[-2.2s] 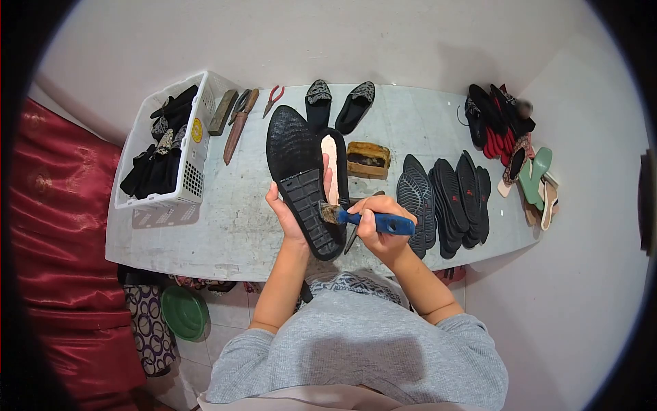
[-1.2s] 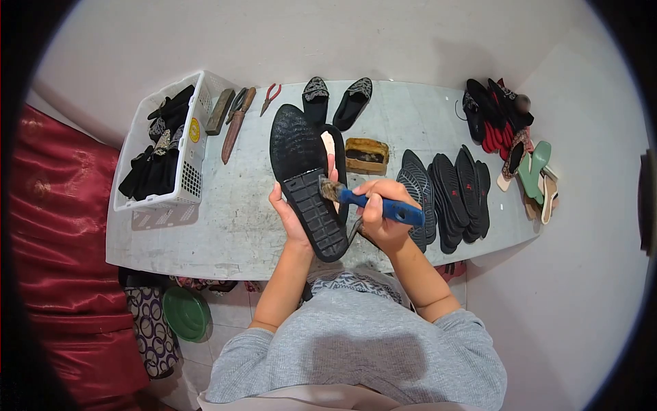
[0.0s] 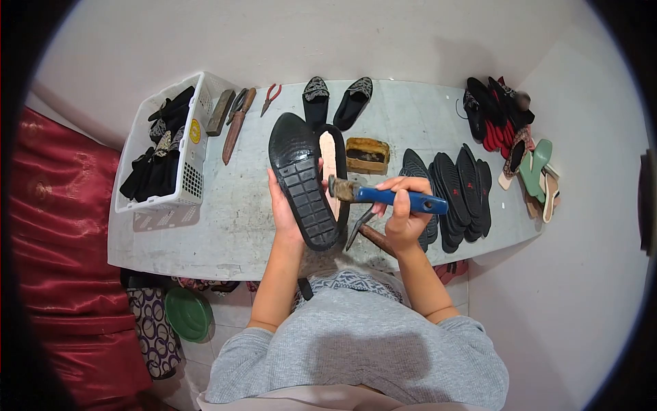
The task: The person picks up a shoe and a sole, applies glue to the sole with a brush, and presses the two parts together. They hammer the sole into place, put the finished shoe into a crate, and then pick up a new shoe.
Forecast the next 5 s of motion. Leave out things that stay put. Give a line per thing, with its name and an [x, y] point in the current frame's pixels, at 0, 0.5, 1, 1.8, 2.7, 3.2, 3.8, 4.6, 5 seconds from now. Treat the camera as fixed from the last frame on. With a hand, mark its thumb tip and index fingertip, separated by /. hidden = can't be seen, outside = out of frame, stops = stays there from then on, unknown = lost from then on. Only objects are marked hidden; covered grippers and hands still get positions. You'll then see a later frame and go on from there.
black rubber sole: [302, 179] [302, 174] [287, 169] [286, 168] [274, 169] [276, 165] [307, 169] [301, 167] [312, 164]
blue-handled glue brush: [388, 196] [373, 226] [363, 236] [368, 225] [379, 221] [366, 236] [355, 190] [352, 233] [352, 213]
left hand: [265, 171]/[306, 153] [270, 165]/[312, 159] [259, 162]/[294, 158] [257, 163]/[285, 152] [241, 167]/[270, 150] [241, 166]/[271, 148] [270, 168]/[313, 155] [267, 167]/[315, 161] [272, 174]/[321, 163]
right hand: [397, 191]/[397, 186] [365, 217]/[363, 217] [354, 232]/[356, 229] [364, 214]/[363, 215] [380, 218]/[380, 212] [361, 234]/[364, 230] [354, 211]/[354, 187] [348, 249]/[344, 230] [337, 233]/[342, 208]

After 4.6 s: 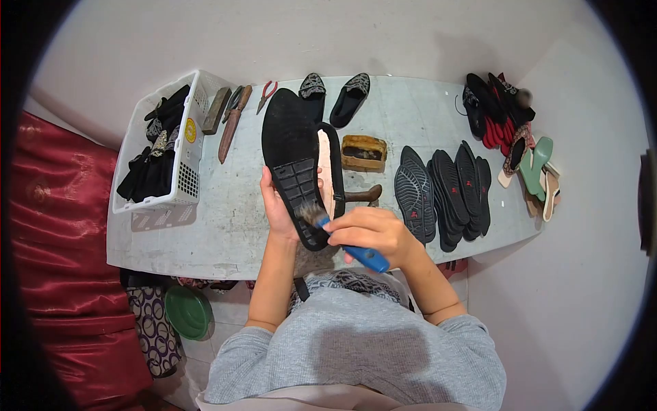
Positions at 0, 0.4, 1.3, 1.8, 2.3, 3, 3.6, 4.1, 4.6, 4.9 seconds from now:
black rubber sole: [294, 167] [305, 165] [307, 169] [309, 170] [309, 173] [305, 171] [304, 172] [285, 163] [298, 169] [298, 172]
blue-handled glue brush: [344, 237] [343, 218] [344, 212] [354, 212] [373, 210] [346, 215] [361, 226] [355, 241] [357, 233] [356, 240]
left hand: [260, 168]/[308, 162] [263, 175]/[314, 164] [271, 177]/[318, 167] [272, 174]/[320, 162] [271, 172]/[318, 161] [265, 173]/[311, 163] [274, 165]/[318, 162] [250, 160]/[295, 150] [268, 161]/[309, 155] [267, 163]/[310, 159]
right hand: [340, 253]/[336, 234] [327, 238]/[332, 213] [329, 212]/[335, 202] [336, 209]/[342, 200] [359, 205]/[364, 197] [339, 210]/[340, 205] [349, 219]/[350, 215] [342, 236]/[345, 233] [346, 224]/[345, 221] [346, 231]/[342, 231]

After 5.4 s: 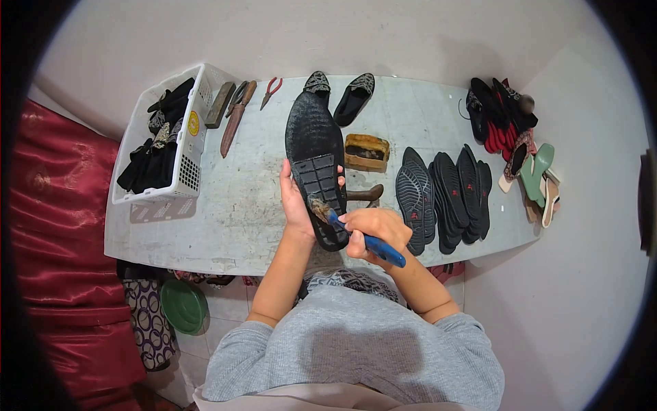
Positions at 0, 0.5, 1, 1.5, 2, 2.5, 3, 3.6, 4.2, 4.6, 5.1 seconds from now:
black rubber sole: [316, 169] [311, 167] [286, 161] [283, 162] [281, 161] [278, 162] [291, 165] [265, 163] [269, 162] [279, 168] [286, 167]
blue-handled glue brush: [357, 233] [338, 195] [351, 220] [355, 228] [346, 233] [348, 226] [352, 207] [357, 225] [347, 241] [401, 164] [376, 156]
left hand: [283, 161]/[330, 161] [273, 158]/[319, 151] [252, 154]/[293, 144] [247, 156]/[290, 145] [244, 158]/[286, 142] [241, 158]/[282, 142] [254, 163]/[296, 147] [230, 160]/[263, 140] [237, 161]/[272, 144] [248, 165]/[282, 153] [253, 166]/[290, 159]
right hand: [347, 227]/[349, 224] [335, 211]/[334, 192] [346, 243]/[341, 223] [348, 250]/[345, 232] [342, 256]/[336, 238] [344, 252]/[339, 235] [344, 232]/[343, 209] [355, 244]/[347, 230] [350, 265]/[342, 248] [401, 167]/[401, 161] [377, 161]/[380, 152]

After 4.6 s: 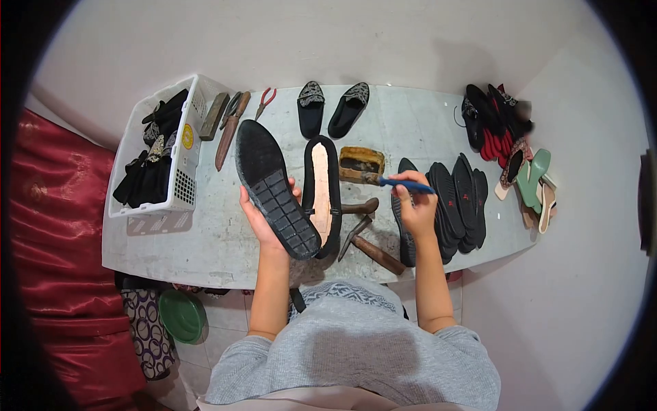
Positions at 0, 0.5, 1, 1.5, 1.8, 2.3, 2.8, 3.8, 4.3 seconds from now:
black rubber sole: [273, 189] [280, 187] [285, 153] [311, 182] [317, 195] stops
blue-handled glue brush: [395, 182] [371, 171] stops
black shoe upper with beige insole: [322, 196] [322, 196] [322, 196] [322, 196] [322, 196] [310, 212] [312, 209] [316, 204] [313, 202]
left hand: [242, 186]/[276, 173] [247, 186]/[284, 178] [250, 153]/[289, 148] [290, 189]/[294, 176] [298, 216]/[312, 208] [298, 224]/[303, 196] [311, 230]/[299, 198] [316, 157]/[311, 140] [313, 156]/[310, 143]
right hand: [396, 185]/[396, 178] [372, 175]/[375, 165] [317, 210]/[317, 188] [335, 157]/[329, 142] [336, 165]/[328, 152] [329, 174]/[340, 149] [327, 178]/[336, 155] [329, 150]/[329, 137] [328, 151]/[327, 139]

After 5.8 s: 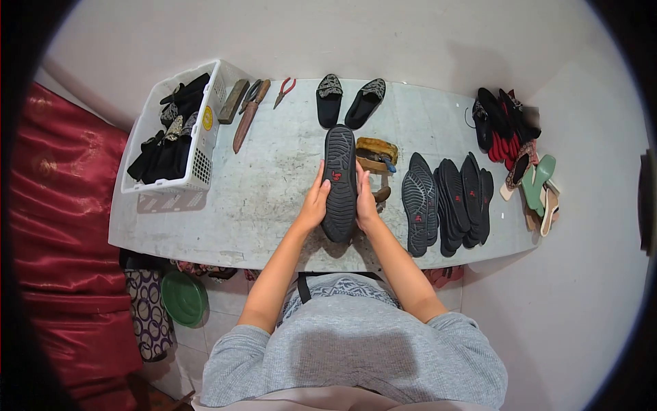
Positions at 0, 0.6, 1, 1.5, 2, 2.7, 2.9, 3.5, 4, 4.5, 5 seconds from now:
wooden-handled hammer: [378, 246] [378, 246] [378, 246] [378, 246] [378, 246] [378, 246] [378, 246] [363, 233] [344, 178] [314, 131] [327, 123]
left hand: [328, 180]/[323, 160] [328, 181]/[323, 158] [327, 181]/[323, 158] [329, 159]/[320, 141] [341, 136]/[340, 128] [341, 134]/[339, 126] [337, 139]/[332, 130] [354, 193]/[336, 150] stops
right hand: [369, 169]/[352, 158] [344, 171]/[358, 147] [342, 161]/[357, 138] [340, 160]/[357, 138] [339, 152]/[356, 136] [332, 184]/[352, 161] [345, 193]/[360, 175] [375, 243]/[387, 236] [372, 199]/[382, 192] [347, 151]/[361, 143] [360, 148]/[368, 149]

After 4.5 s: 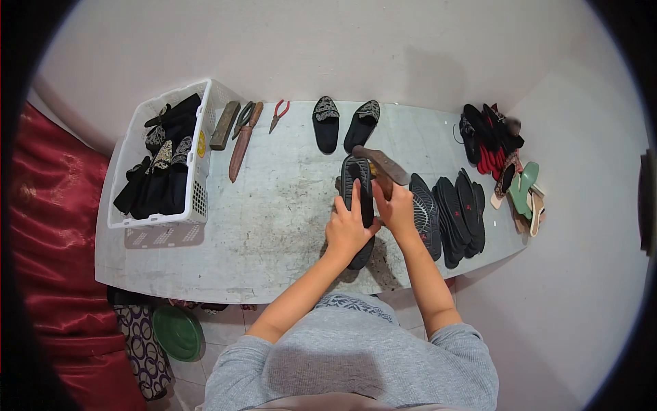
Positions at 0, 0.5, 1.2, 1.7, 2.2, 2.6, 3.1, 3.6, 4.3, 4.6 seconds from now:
wooden-handled hammer: [383, 175] [401, 168] [419, 203] [422, 214] [404, 223] [420, 216] [400, 188] [401, 171] [372, 179] [373, 183]
left hand: [374, 224]/[356, 180] [373, 223]/[357, 180] [373, 221]/[357, 180] [373, 221]/[358, 181] [375, 222]/[358, 181] [375, 222]/[357, 181] [373, 221]/[358, 181] [374, 223]/[357, 179] [375, 223]/[357, 181] [353, 214]/[322, 190]
right hand: [370, 182]/[382, 172] [386, 179]/[391, 179] [390, 205]/[397, 195] [397, 223]/[399, 212] [387, 235]/[390, 221] [393, 221]/[398, 205] [390, 204]/[393, 190] [372, 181]/[384, 168] [366, 190]/[380, 186] [366, 188]/[379, 184]

